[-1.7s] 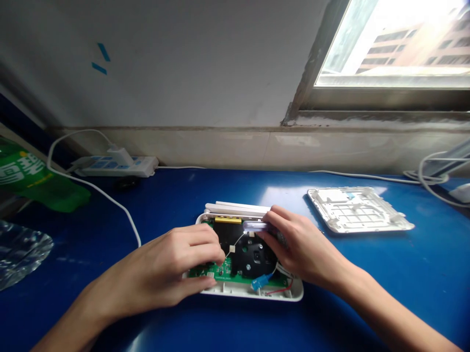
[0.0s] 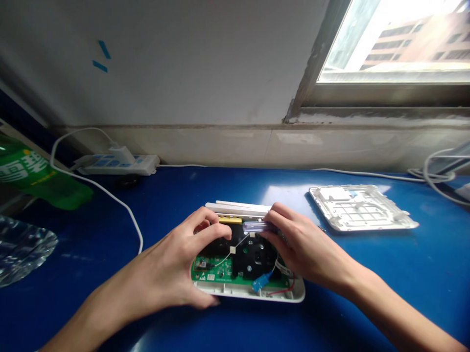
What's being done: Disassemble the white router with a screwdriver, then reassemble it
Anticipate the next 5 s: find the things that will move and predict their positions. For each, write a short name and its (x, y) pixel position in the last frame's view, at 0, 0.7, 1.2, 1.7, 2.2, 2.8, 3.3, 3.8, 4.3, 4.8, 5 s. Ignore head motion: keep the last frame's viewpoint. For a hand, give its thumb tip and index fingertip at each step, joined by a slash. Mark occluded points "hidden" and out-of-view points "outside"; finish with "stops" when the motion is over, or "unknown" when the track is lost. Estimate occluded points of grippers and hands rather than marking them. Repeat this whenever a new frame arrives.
white router housing with antennas: (247, 253) (248, 252) (241, 240) (238, 238) (244, 237) stops
green router circuit board: (243, 255) (244, 254) (238, 240) (235, 240) (240, 239) stops
clear screwdriver handle: (256, 226) (257, 227) (325, 189) (310, 196) (349, 190) (372, 193) (350, 206) (299, 224) (308, 223) (306, 223) (306, 228)
screwdriver shaft with red collar: hidden hidden (331, 258) (331, 258) (331, 258) (344, 264) (272, 196) (247, 205) (255, 209) (275, 219) (271, 233)
left hand: (206, 287)/(230, 239) (206, 286)/(227, 245) (210, 271)/(223, 239) (209, 274)/(224, 239) (226, 276)/(234, 228) (335, 256)/(329, 256) (281, 198)/(276, 197) (259, 201)/(249, 200) (267, 208)/(255, 208) (274, 222)/(274, 216) (276, 232)/(279, 233)
right hand: (263, 227)/(267, 235) (265, 227)/(266, 233) (296, 207)/(295, 196) (287, 201)/(296, 199) (317, 199)/(321, 190) (351, 195)/(348, 192) (326, 204)/(323, 201) (287, 224)/(286, 220) (292, 223)/(284, 216) (290, 227)/(284, 218) (289, 237)/(282, 224)

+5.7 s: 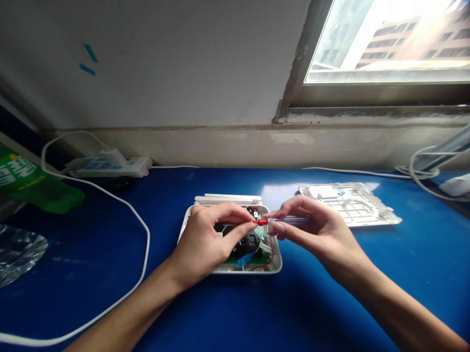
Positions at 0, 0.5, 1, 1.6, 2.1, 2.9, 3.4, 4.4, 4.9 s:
white router housing with antennas: (230, 236) (230, 236) (230, 236) (231, 236) (231, 236) (235, 235) (241, 222) (220, 205) (233, 225)
green router circuit board: (228, 239) (228, 239) (228, 239) (227, 238) (228, 237) (232, 236) (236, 225) hidden hidden
clear screwdriver handle: (290, 221) (291, 224) (292, 222) (317, 188) (295, 205) (308, 194) (293, 199) (270, 222) (270, 222)
screwdriver shaft with red collar: (258, 222) (260, 226) (260, 229) (288, 202) (276, 215) (284, 208) (298, 238) (287, 241) (287, 241)
left hand: (260, 224)/(256, 226) (262, 229)/(241, 225) (263, 230)/(242, 229) (247, 264)/(240, 205) (228, 269)/(247, 213) (235, 274)/(245, 217) (243, 266)/(245, 196) (193, 175)/(228, 176) (215, 186)/(252, 191)
right hand: (273, 226)/(279, 216) (275, 230)/(277, 225) (272, 227)/(280, 218) (295, 191)/(310, 173) (282, 214)/(288, 194) (285, 199)/(302, 189) (282, 213)/(280, 183) (279, 200)/(273, 169) (222, 195)/(221, 154)

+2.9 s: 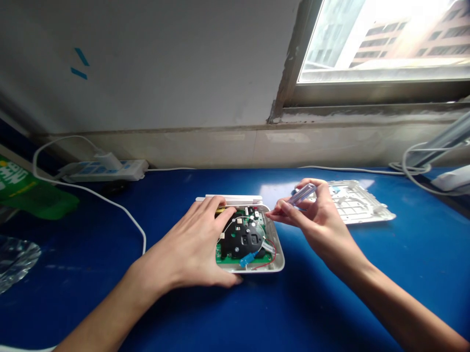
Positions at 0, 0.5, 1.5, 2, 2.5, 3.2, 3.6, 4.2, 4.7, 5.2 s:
white router housing with antennas: (232, 237) (237, 223) (216, 206) (230, 226) (212, 206) (246, 184) (250, 184) (260, 180) (251, 189) (237, 197)
green router circuit board: (229, 238) (233, 227) hidden hidden hidden (240, 191) (245, 187) (257, 180) (250, 192) (235, 197)
clear screwdriver handle: (302, 194) (288, 198) (264, 223) stops
screwdriver shaft with red collar: (279, 208) (294, 237) (285, 241) stops
left hand: (233, 276)/(242, 218) (240, 267)/(241, 197) (188, 177)/(224, 177) (210, 188)/(248, 192) (185, 170)/(230, 178) (196, 189)/(212, 187) (205, 201)/(205, 187) (221, 213)/(220, 216) (202, 189)/(197, 162) (193, 190)/(192, 158)
right hand: (280, 199)/(298, 188) (278, 212)/(276, 183) (274, 200)/(268, 169) (216, 196)/(216, 156) (243, 226)/(215, 192) (265, 200)/(262, 183) (268, 195)/(266, 180) (277, 187)/(276, 173) (274, 196)/(270, 180) (266, 194)/(270, 180)

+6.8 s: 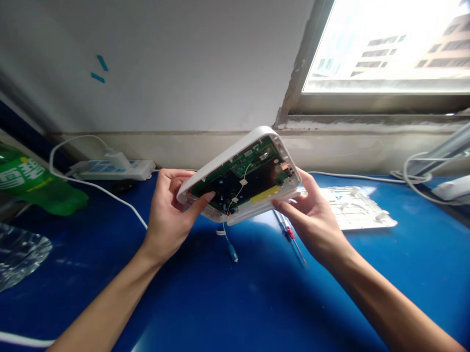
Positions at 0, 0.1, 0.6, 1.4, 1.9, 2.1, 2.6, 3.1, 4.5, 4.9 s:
white router housing with antennas: (242, 177) (245, 179) (230, 186) (220, 182) (229, 179) (245, 180) (228, 185) (235, 218) (239, 233) (238, 235)
green router circuit board: (241, 180) (242, 181) (229, 193) (218, 195) (222, 190) (230, 191) (216, 192) (229, 222) (235, 235) (235, 234)
left hand: (217, 194)/(191, 178) (220, 197)/(199, 176) (222, 198)/(212, 178) (220, 202)/(204, 178) (213, 192)/(202, 172) (215, 190)/(206, 162) (206, 182)/(182, 152) (211, 198)/(207, 181) (233, 266)/(244, 209) (233, 263)/(241, 199)
right hand: (274, 197)/(282, 167) (276, 195)/(284, 165) (259, 198)/(270, 141) (241, 187)/(217, 156) (257, 195)/(273, 173) (267, 196)/(289, 178) (258, 212)/(266, 176) (264, 206)/(256, 191) (287, 223)/(287, 223) (284, 214)/(285, 218)

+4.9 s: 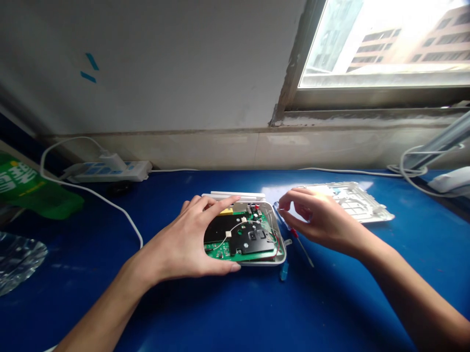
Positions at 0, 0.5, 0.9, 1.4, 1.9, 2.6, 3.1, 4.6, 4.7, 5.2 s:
green router circuit board: (234, 233) (228, 226) (231, 212) (235, 204) (242, 216) (238, 215) (239, 218) (237, 220) (237, 219) (238, 206)
left hand: (232, 262)/(239, 198) (218, 246)/(238, 193) (220, 223)/(243, 202) (222, 216)/(211, 164) (213, 221)/(225, 221) (213, 220)/(219, 224) (209, 210)/(211, 208) (202, 203)/(207, 198) (202, 203)/(209, 197) (214, 209)/(212, 201)
right hand: (283, 212)/(283, 215) (272, 209)/(266, 202) (266, 209)/(262, 198) (272, 210)/(272, 200) (277, 222)/(264, 203) (272, 214)/(263, 189) (275, 210)/(264, 193) (285, 216)/(249, 200) (285, 216)/(250, 200) (268, 216)/(260, 188)

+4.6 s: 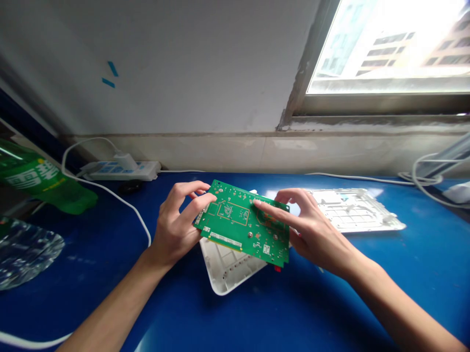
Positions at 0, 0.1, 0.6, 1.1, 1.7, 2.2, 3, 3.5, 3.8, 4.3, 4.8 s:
green router circuit board: (244, 222) (244, 221) (245, 209) (229, 209) (229, 213) (229, 220) (219, 227) (231, 231) (232, 233) (231, 233) (236, 232)
left hand: (210, 204)/(215, 199) (210, 204)/(217, 199) (222, 210)/(220, 202) (221, 197)/(221, 201) (220, 198)/(220, 202) (223, 207)/(222, 211) (208, 210)/(215, 210) (217, 222)/(222, 219) (219, 226)/(224, 213) (219, 217)/(222, 210) (218, 219)/(222, 209)
right hand: (291, 221)/(256, 203) (291, 220)/(257, 203) (274, 219)/(267, 191) (278, 212)/(272, 185) (279, 226)/(269, 213) (274, 227)/(265, 221) (276, 245)/(265, 226) (268, 243)/(260, 216) (263, 231)/(257, 223) (263, 227)/(258, 220) (265, 224)/(258, 218)

